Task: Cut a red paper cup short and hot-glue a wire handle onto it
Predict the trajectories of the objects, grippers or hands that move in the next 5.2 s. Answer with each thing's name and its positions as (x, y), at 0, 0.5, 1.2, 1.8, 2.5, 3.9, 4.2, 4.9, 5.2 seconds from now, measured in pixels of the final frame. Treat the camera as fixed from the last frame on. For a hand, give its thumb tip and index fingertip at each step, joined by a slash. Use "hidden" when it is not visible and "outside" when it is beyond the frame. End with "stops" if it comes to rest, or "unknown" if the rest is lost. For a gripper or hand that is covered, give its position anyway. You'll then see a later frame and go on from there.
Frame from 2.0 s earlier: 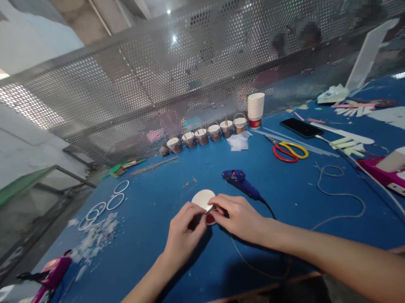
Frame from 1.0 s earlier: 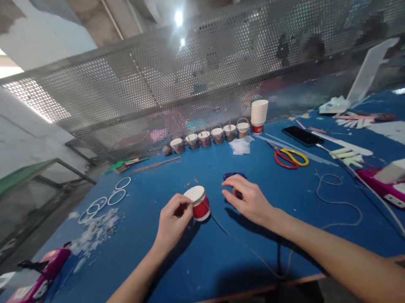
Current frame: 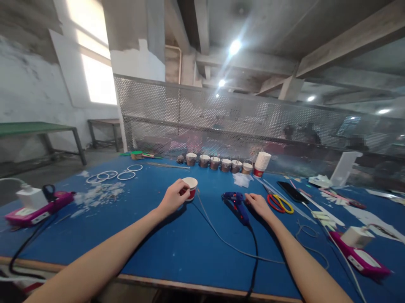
red and white paper cup: (190, 188) (193, 191) (192, 186) (194, 187) (194, 184) (215, 193) (216, 195) stops
blue hot glue gun: (235, 205) (235, 205) (235, 205) (235, 205) (235, 205) (244, 196) (243, 206) (238, 208) (236, 212)
long gray twine: (239, 251) (237, 251) (248, 231) (248, 234) (251, 231) (231, 230) stops
left hand: (188, 190)/(189, 193) (189, 192)/(190, 196) (189, 189)/(189, 191) (191, 191)/(191, 193) (191, 189)/(190, 190) (210, 192)/(210, 195) (212, 194)/(211, 198) (211, 195)/(212, 201) (212, 195)/(212, 202)
right hand: (244, 194)/(247, 204) (243, 194)/(245, 204) (241, 196)/(241, 203) (243, 197)/(244, 199) (277, 238)/(277, 240) (238, 201)/(235, 204) (236, 206)/(241, 216) (232, 208)/(238, 218) (232, 212)/(235, 218)

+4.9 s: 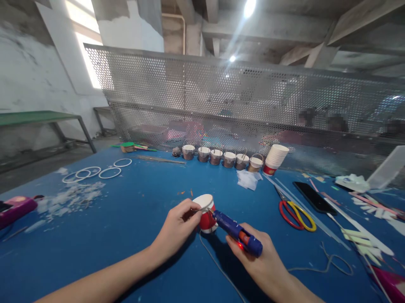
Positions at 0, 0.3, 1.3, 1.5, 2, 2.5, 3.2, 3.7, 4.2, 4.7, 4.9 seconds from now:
red and white paper cup: (206, 213) (206, 213) (209, 219) (208, 220) (208, 221) (207, 221) (204, 214) (208, 216) (206, 223) (207, 227) (206, 228)
blue hot glue gun: (237, 232) (233, 237) (242, 231) (241, 232) (242, 233) (246, 225) (248, 211) (252, 214) stops
long gray twine: (223, 271) (224, 275) (225, 275) (225, 275) (226, 276) (227, 277) (225, 276) (229, 278) (230, 281) stops
left hand: (201, 212)/(202, 219) (202, 212)/(202, 220) (201, 212)/(201, 216) (199, 213)/(202, 216) (198, 214)/(202, 218) (197, 213)/(199, 216) (194, 208)/(195, 210) (199, 214)/(201, 221) (202, 218)/(204, 227) (204, 222)/(207, 228) (202, 222)/(206, 228)
right hand: (227, 236)/(236, 250) (227, 241)/(231, 248) (232, 235)/(242, 249) (232, 235)/(244, 251) (231, 236)/(243, 252) (234, 231)/(246, 246) (238, 214)/(240, 225) (245, 217)/(243, 216) (214, 216)/(216, 229) (217, 218)/(218, 230) (218, 217)/(219, 230)

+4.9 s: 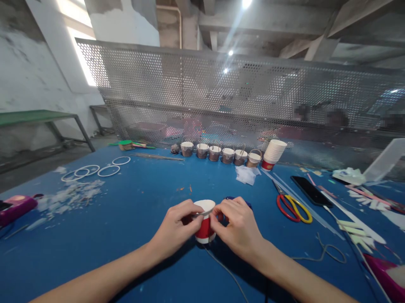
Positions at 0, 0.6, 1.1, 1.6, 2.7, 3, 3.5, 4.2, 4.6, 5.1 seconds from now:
red and white paper cup: (204, 222) (203, 223) (202, 224) (205, 210) (203, 218) (203, 219) (202, 208) (206, 210) stops
blue hot glue gun: (247, 204) (247, 204) (247, 204) (247, 204) (247, 204) (247, 204) (247, 204) (245, 207) (242, 231) (236, 237)
long gray twine: (229, 272) (229, 273) (231, 274) (231, 274) (232, 275) (233, 276) (229, 273) (233, 276) (228, 278) (230, 281)
left hand: (201, 216)/(204, 222) (197, 214)/(200, 222) (195, 212)/(195, 222) (201, 218)/(206, 219) (199, 216)/(201, 221) (199, 217)/(199, 224) (195, 208)/(197, 215) (200, 211)/(200, 215) (200, 211)/(201, 217) (201, 213)/(203, 220)
right hand: (215, 211)/(217, 223) (217, 211)/(219, 218) (215, 210)/(211, 209) (210, 215)/(206, 220) (212, 213)/(212, 224) (214, 213)/(214, 224) (238, 207)/(236, 206) (238, 213)/(235, 214) (231, 236)/(240, 250) (228, 241)/(233, 253)

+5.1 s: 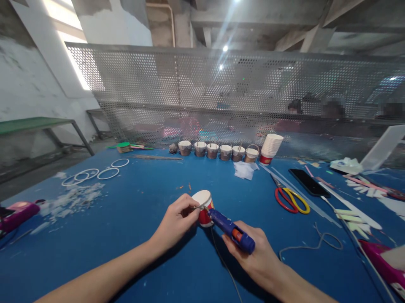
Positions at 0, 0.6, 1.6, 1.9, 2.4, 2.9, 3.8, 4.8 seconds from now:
red and white paper cup: (204, 208) (205, 210) (206, 212) (206, 212) (206, 213) (208, 212) (206, 209) (207, 218)
blue hot glue gun: (231, 229) (235, 226) (237, 224) (238, 223) (242, 219) (230, 232) (248, 199) (250, 204)
long gray twine: (229, 272) (229, 273) (230, 274) (230, 273) (229, 271) (229, 273) (228, 271) (235, 284)
left hand: (199, 209)/(202, 216) (200, 209)/(200, 217) (200, 208)/(198, 216) (199, 208)/(198, 215) (198, 208)/(196, 214) (200, 210)/(198, 218) (197, 205)/(194, 211) (203, 214)/(205, 224)
right hand: (226, 234)/(231, 245) (229, 231)/(234, 243) (231, 229)/(240, 243) (231, 228)/(242, 242) (233, 224)/(244, 239) (226, 239)/(235, 252) (242, 201)/(245, 208) (214, 214)/(216, 223)

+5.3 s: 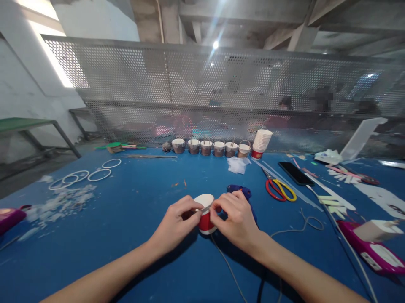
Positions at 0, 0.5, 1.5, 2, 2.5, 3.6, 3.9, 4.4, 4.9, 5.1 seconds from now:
red and white paper cup: (205, 214) (205, 216) (204, 213) (201, 214) (202, 218) (210, 209) (212, 213) (212, 215) (212, 214) (210, 207)
long gray twine: (232, 272) (231, 272) (222, 248) (283, 227) (284, 230) (246, 295) (247, 295) (248, 299) stops
left hand: (201, 212)/(206, 218) (199, 213)/(202, 221) (199, 206)/(201, 208) unknown
right hand: (215, 205)/(215, 215) (215, 206)/(215, 217) (219, 207)/(206, 200) (214, 218)/(202, 203) (212, 221)/(201, 206) (210, 210)/(211, 217) (216, 207)/(216, 214) (215, 207)/(217, 215) (214, 209)/(215, 217) (232, 203)/(227, 205)

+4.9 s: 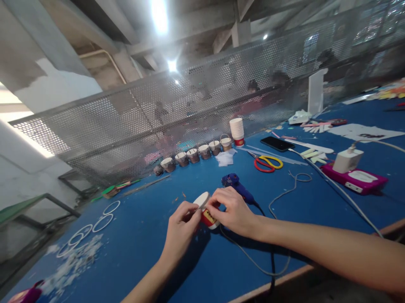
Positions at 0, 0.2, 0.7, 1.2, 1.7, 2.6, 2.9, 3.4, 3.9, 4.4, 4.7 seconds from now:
red and white paper cup: (207, 210) (204, 205) (196, 199) (196, 203) (191, 202) (195, 202) (191, 200) (194, 202) stops
blue hot glue gun: (236, 185) (236, 185) (233, 183) (229, 175) (213, 206) (219, 228) (231, 198) (226, 201) (222, 209) stops
long gray twine: (261, 269) (259, 269) (256, 254) (250, 253) (239, 263) (260, 215) (238, 255) (245, 259) stops
left hand: (203, 209)/(201, 216) (197, 207)/(196, 213) (192, 203)/(190, 206) (192, 206)/(192, 211) (196, 211)/(197, 219) (193, 210)/(193, 215) (186, 204)/(187, 208) (189, 206)/(190, 209) stops
right hand: (207, 205)/(211, 212) (216, 192)/(214, 197) (231, 191)/(242, 189) (230, 187)/(227, 189) (205, 214)/(202, 211) (208, 235)/(204, 232) (216, 210)/(217, 210) (215, 211)/(223, 214) (212, 217)/(224, 221) stops

